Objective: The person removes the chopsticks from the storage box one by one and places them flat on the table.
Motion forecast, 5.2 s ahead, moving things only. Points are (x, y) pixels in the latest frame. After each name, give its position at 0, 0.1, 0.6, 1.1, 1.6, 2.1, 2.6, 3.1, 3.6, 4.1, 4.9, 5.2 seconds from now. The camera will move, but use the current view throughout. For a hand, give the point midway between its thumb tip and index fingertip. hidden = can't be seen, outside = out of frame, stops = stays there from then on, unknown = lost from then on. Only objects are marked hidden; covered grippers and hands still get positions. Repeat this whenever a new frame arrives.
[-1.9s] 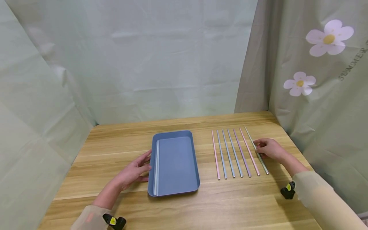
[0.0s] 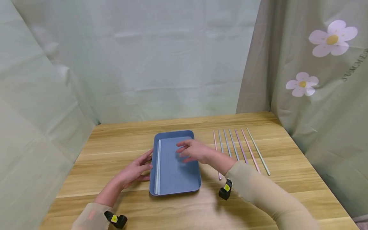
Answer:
pale green chopstick: (159, 167) (159, 167) (159, 167) (157, 165) (159, 164) (163, 161) (168, 156) (178, 149) (193, 145) (219, 143) (258, 140) (264, 141)
right hand: (171, 151) (169, 152) (158, 158) (153, 161) (152, 161) (155, 156) (161, 150) (171, 143) (186, 139) (213, 138) (251, 136) (258, 136)

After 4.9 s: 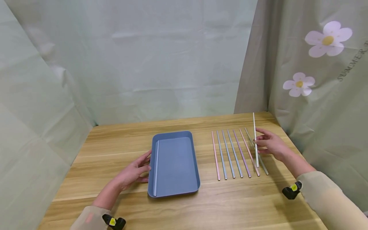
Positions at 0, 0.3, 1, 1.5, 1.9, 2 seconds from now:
pale green chopstick: (256, 140) (263, 141) (264, 148) stops
right hand: (249, 136) (256, 136) (255, 144) (254, 145) (256, 143) unknown

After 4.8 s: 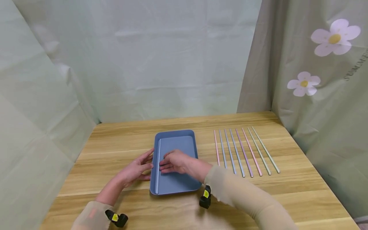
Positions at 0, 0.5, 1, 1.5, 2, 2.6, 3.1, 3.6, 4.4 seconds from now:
light blue chopstick: (159, 165) (158, 165) (157, 163) (158, 161) (168, 156) (180, 148) (193, 145) (220, 141) hidden
right hand: (156, 160) (154, 161) (151, 159) (152, 156) (161, 149) (173, 143) (186, 140) (214, 137) unknown

